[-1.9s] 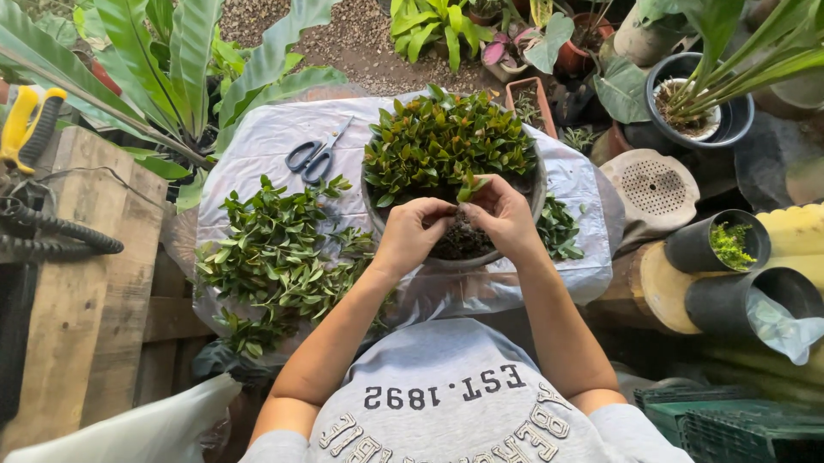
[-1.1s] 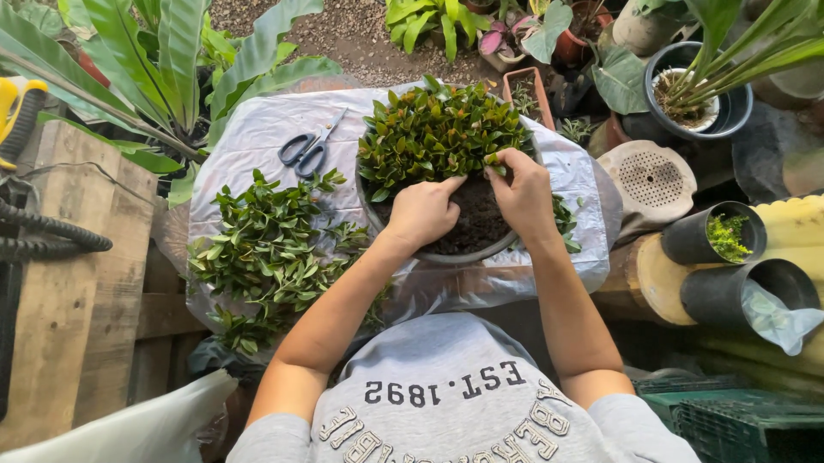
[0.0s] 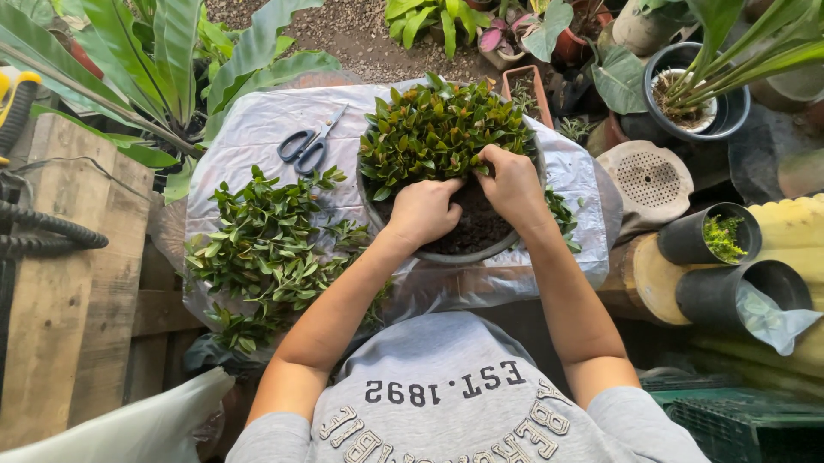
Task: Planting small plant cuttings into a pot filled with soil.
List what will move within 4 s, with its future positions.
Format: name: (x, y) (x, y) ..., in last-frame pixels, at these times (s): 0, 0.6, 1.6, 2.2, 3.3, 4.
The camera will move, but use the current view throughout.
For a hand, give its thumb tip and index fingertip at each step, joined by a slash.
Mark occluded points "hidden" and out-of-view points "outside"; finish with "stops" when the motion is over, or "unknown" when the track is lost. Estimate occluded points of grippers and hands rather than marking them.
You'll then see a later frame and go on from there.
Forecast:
right hand: (476, 169)/(479, 157) (477, 173)/(478, 159) (474, 178)/(481, 157) (475, 177)/(477, 159) (484, 197)/(481, 189) (484, 196)/(483, 190)

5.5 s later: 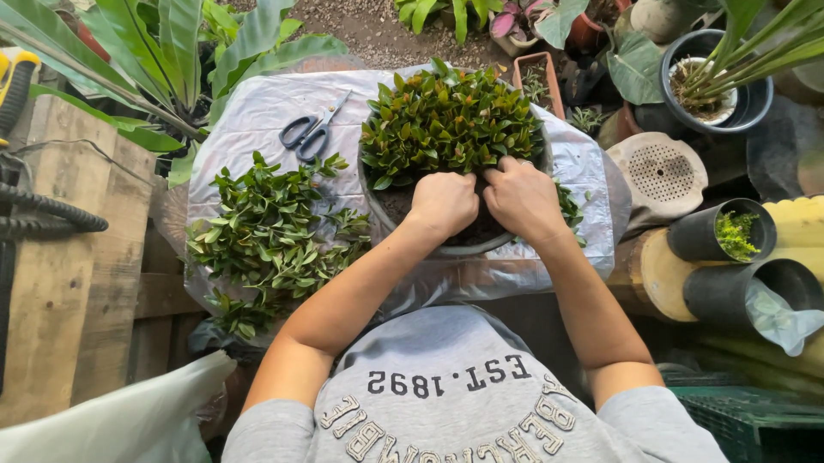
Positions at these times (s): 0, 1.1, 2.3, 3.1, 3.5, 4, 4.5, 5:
small green leafy cutting: hidden hidden (418, 175) (426, 163) (416, 158) (418, 164) (429, 143) (464, 163)
left hand: (470, 193)/(464, 192) (342, 227)/(342, 212) (427, 184)/(424, 176) (434, 164)/(432, 158) (421, 159)/(417, 155) (424, 162)/(423, 155) (427, 162)/(421, 144) (457, 186)/(447, 153)
right hand: (490, 185)/(491, 182) (445, 193)/(436, 178) (440, 185)/(442, 167) (454, 158)/(466, 155) (459, 169)/(452, 167) (446, 170)/(449, 168) (577, 192)/(576, 182) (522, 187)/(522, 176)

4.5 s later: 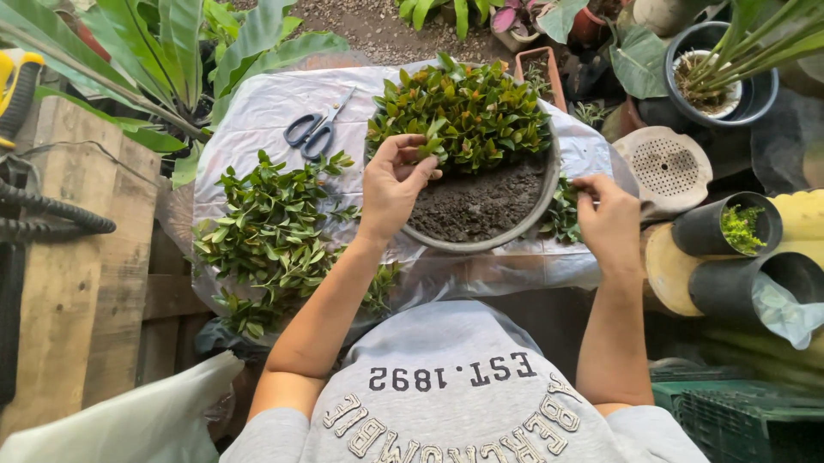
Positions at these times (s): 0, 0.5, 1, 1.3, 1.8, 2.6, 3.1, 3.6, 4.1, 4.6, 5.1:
small green leafy cutting: (433, 140) (468, 160) (493, 162) (532, 159) (519, 156) (502, 155) (499, 155) hidden hidden hidden hidden
left hand: (431, 160)/(424, 141) (461, 183)/(450, 150) (470, 183)/(466, 172) (476, 206)/(483, 189) (476, 192)/(487, 162) (478, 193)/(488, 165) (478, 192)/(486, 168) (482, 205)/(486, 180) (485, 195)/(483, 186) (486, 193)/(480, 185) (483, 199)/(484, 183)
right hand: (581, 190)/(580, 180) (526, 185)/(526, 174) (484, 179)/(486, 162) (521, 158)/(523, 150) (520, 157)/(517, 149) (513, 163)/(503, 156) (508, 162)/(509, 159) (522, 183)/(517, 177) (511, 182)/(512, 177) (514, 180)/(518, 176) (515, 182)/(509, 175)

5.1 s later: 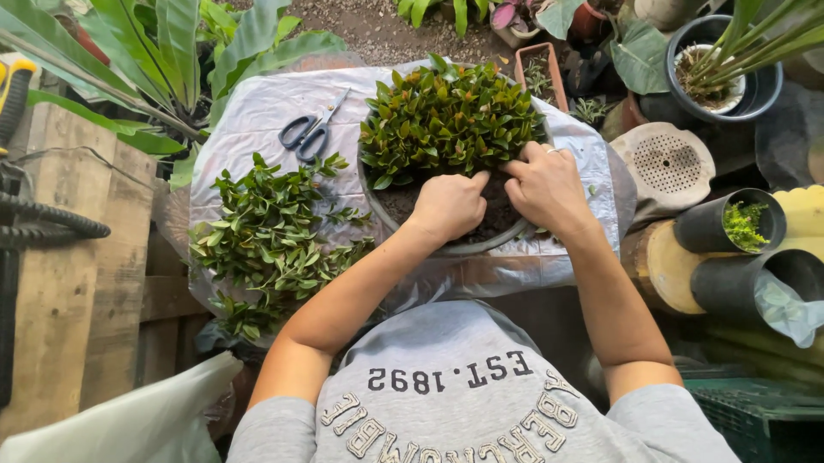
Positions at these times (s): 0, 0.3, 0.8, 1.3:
left hand: (479, 196)/(480, 180) (481, 196)/(480, 186) (458, 215)/(465, 197) (341, 218)/(353, 197)
right hand: (510, 179)/(505, 172) (510, 180)/(505, 173) (492, 187)/(492, 179) (439, 198)/(438, 185)

